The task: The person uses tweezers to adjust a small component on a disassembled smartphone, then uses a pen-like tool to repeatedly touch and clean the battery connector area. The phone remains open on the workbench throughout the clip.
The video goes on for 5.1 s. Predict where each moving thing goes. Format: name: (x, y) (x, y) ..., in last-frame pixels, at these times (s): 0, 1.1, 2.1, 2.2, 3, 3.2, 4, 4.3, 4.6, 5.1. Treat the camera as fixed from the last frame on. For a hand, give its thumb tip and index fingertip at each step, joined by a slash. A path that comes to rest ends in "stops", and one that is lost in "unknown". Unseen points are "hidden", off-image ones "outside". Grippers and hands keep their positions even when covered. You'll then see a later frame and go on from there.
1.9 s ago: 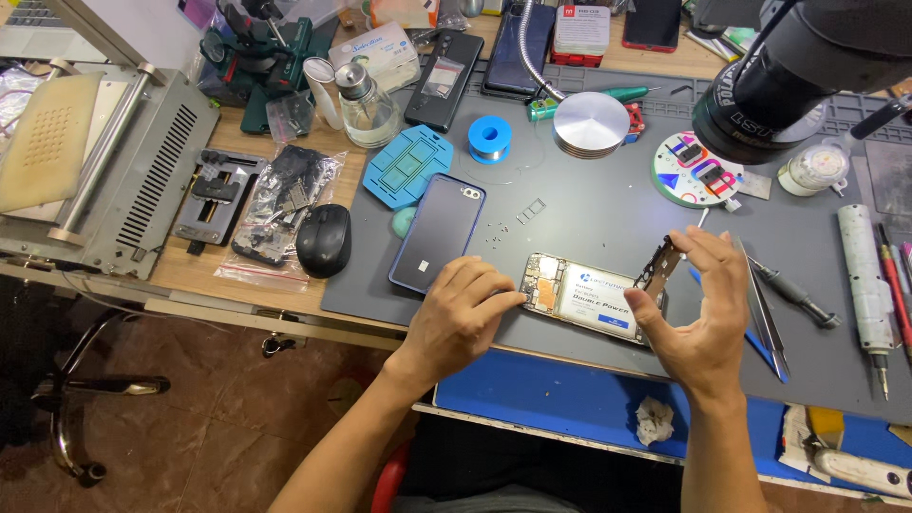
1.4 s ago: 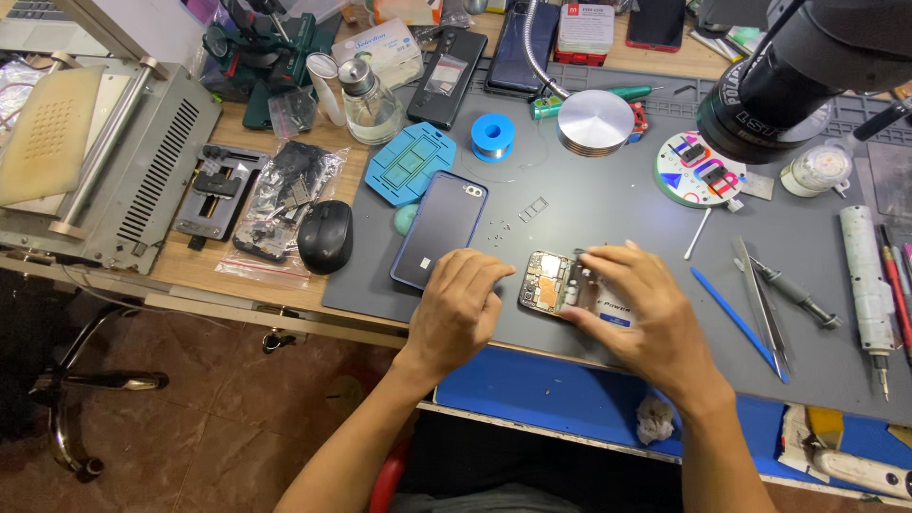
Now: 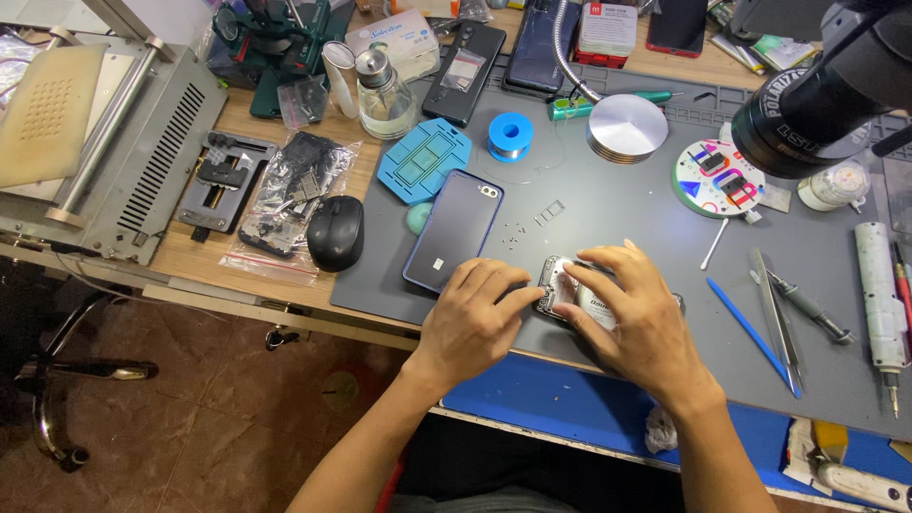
left hand: (514, 303)/(536, 290) (518, 302)/(551, 270) (514, 296)/(537, 282) (514, 297)/(538, 283) (513, 294)/(536, 284) (515, 296)/(544, 281) (523, 300)/(553, 279) stops
right hand: (560, 307)/(565, 272) (560, 318)/(562, 277) (563, 307)/(578, 264) (559, 302)/(577, 262) (562, 297)/(583, 265) (562, 297)/(580, 267) (559, 257)/(572, 263) (559, 261)/(576, 262) stops

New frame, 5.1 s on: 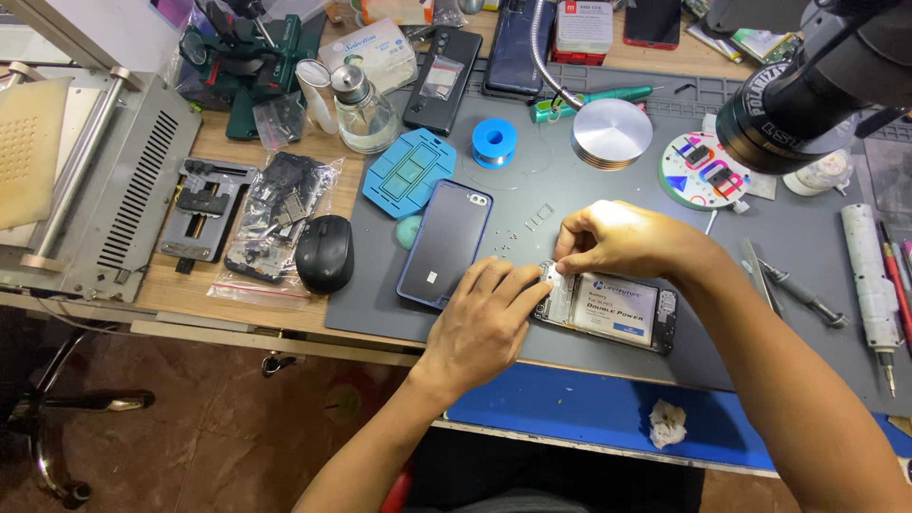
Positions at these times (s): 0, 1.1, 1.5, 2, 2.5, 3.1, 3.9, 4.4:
gray precision screwdriver: (799, 294) (798, 289) (825, 277) (602, 331) (595, 326) (597, 323) (658, 252) (631, 258)
left hand: (519, 309)/(548, 286) (484, 226)/(482, 238) (502, 245)/(500, 249) (543, 309)/(536, 293) (542, 308)/(534, 297) (541, 308)/(533, 299) (563, 289)/(553, 271) (563, 289)/(552, 275)
right hand: (556, 270)/(567, 270) (827, 310)/(826, 304) (841, 300)/(849, 298) (622, 349)/(614, 330) (616, 344)/(607, 325) (618, 342)/(613, 320) (646, 276)/(719, 222) (622, 284)/(677, 239)

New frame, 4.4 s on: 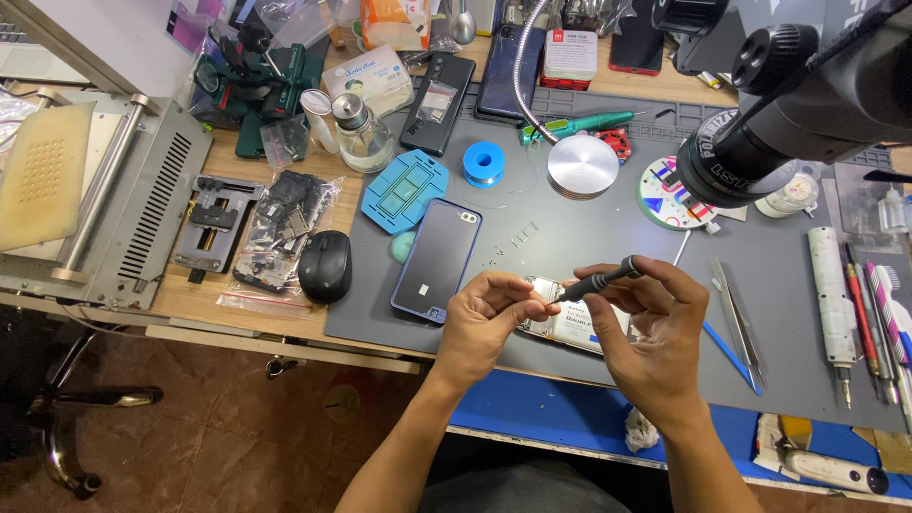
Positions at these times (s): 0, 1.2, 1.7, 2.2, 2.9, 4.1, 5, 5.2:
gray precision screwdriver: (594, 282) (567, 265) (566, 269) (567, 270) (568, 268) (593, 269) (588, 292) (587, 296)
left hand: (540, 305)/(531, 292) (555, 317)/(548, 293) (553, 317)/(548, 293) (543, 311)/(542, 292) (480, 263)/(477, 265) (536, 306)/(522, 297) stops
right hand: (589, 304)/(634, 266) (573, 279)/(586, 240) (574, 276)/(579, 255) (569, 280)/(571, 254) (564, 281)/(580, 258) (587, 288)/(625, 253) (584, 305)/(636, 273) (578, 312)/(633, 284)

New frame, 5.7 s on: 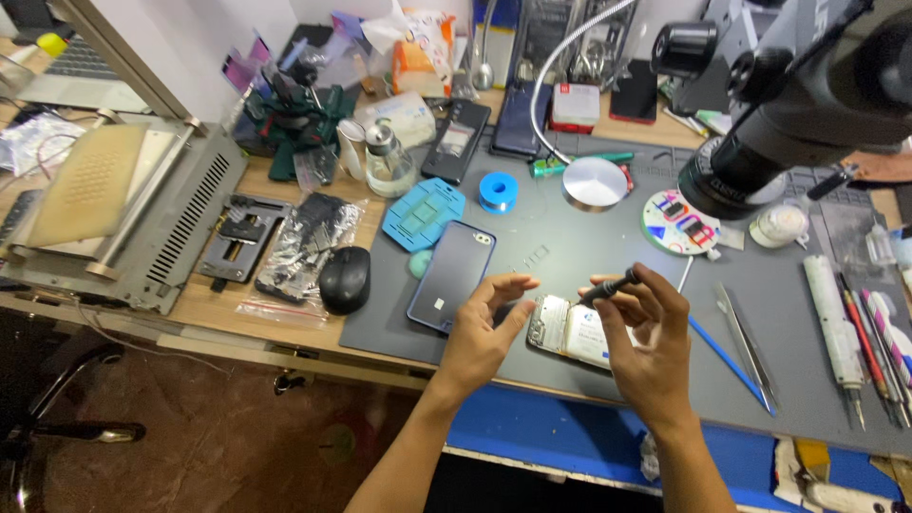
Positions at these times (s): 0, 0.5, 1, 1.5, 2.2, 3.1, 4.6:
gray precision screwdriver: (604, 289) (584, 296) (581, 302) (580, 305) (582, 303) (621, 312) (569, 274)
left hand: (532, 305)/(531, 279) (520, 295)/(529, 276) (496, 291)/(507, 277) (503, 290)/(498, 291) (541, 310)/(531, 300) (540, 318)/(535, 312) (502, 301)/(502, 282)
right hand: (600, 310)/(636, 270) (585, 312)/(599, 268) (583, 310)/(594, 277) (582, 312)/(587, 284) (580, 319)/(597, 288) (616, 326)/(685, 290) (570, 291)/(587, 249)

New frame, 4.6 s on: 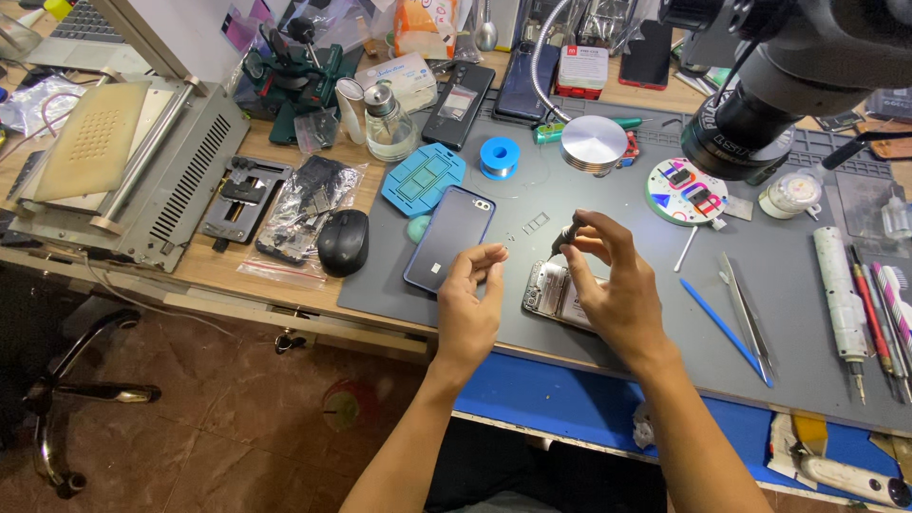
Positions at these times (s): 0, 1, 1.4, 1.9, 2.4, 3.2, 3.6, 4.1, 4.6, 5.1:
gray precision screwdriver: (564, 238) (554, 250) (559, 251) (555, 255) (564, 245) (591, 245) (586, 246) (584, 248) (586, 239) (544, 274)
left hand: (497, 267)/(498, 247) (507, 231)/(503, 235) (524, 249)/(518, 249) (537, 270)/(536, 269) (533, 271)/(534, 258) (534, 276)/(531, 258) (533, 274)/(529, 257) (533, 274)/(526, 254) (522, 255)/(520, 234) (507, 250)/(514, 235)
right hand: (565, 256)/(583, 211) (561, 263)/(564, 236) (569, 264)/(572, 239) (559, 269)/(570, 245) (566, 265)/(587, 226) (582, 259)/(635, 220) (578, 261)/(629, 226) (580, 263)/(626, 230) (576, 258)/(627, 212) (545, 295)/(560, 246)

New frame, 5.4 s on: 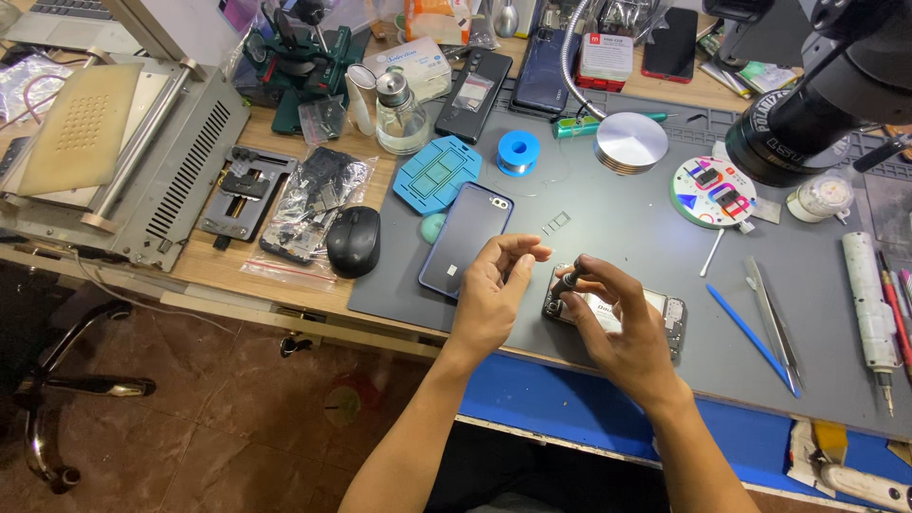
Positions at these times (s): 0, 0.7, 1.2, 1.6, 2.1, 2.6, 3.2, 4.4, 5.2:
gray precision screwdriver: (566, 282) (565, 289) (561, 292) (599, 286) (630, 282) (629, 280) (675, 252) (674, 238) (628, 260)
left hand: (530, 257)/(538, 241) (530, 260)/(541, 247) (529, 261)/(538, 246) (530, 261)/(540, 248) (514, 224)/(512, 221) (518, 248)/(514, 249) (534, 264)/(534, 258) (552, 277)/(553, 273) (554, 282)/(551, 271)
right hand: (565, 301)/(585, 255) (570, 310)/(574, 278) (566, 307)/(567, 277) (593, 296)/(628, 270) (624, 289)/(666, 277) (623, 292)/(666, 276) (655, 252)/(688, 200) (665, 241)/(726, 202) (619, 269)/(685, 240)

